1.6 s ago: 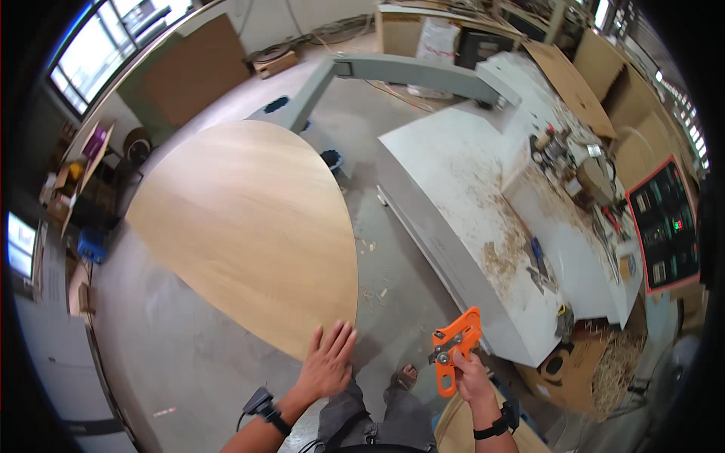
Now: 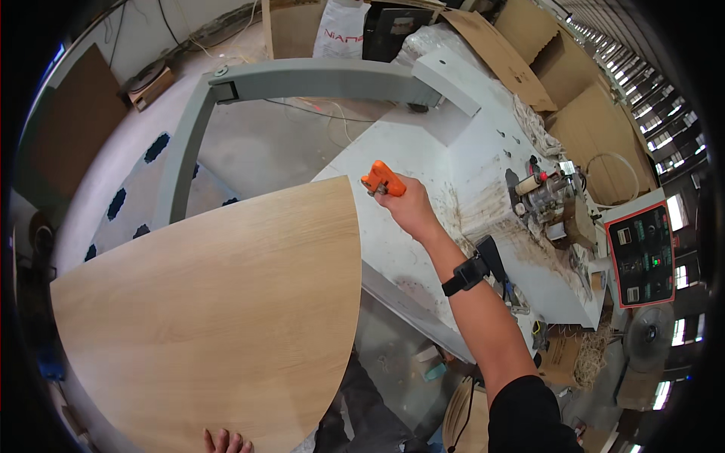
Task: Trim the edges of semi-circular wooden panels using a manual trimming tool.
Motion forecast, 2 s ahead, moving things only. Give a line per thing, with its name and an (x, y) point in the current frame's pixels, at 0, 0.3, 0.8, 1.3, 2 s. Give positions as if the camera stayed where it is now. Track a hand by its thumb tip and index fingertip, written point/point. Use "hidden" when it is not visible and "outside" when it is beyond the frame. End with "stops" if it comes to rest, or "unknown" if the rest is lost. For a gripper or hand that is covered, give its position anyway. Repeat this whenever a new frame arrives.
right hand: (380, 195)/(375, 178) (369, 188)/(365, 176) (365, 187)/(361, 172) (367, 186)/(362, 170) (379, 179)/(354, 170)

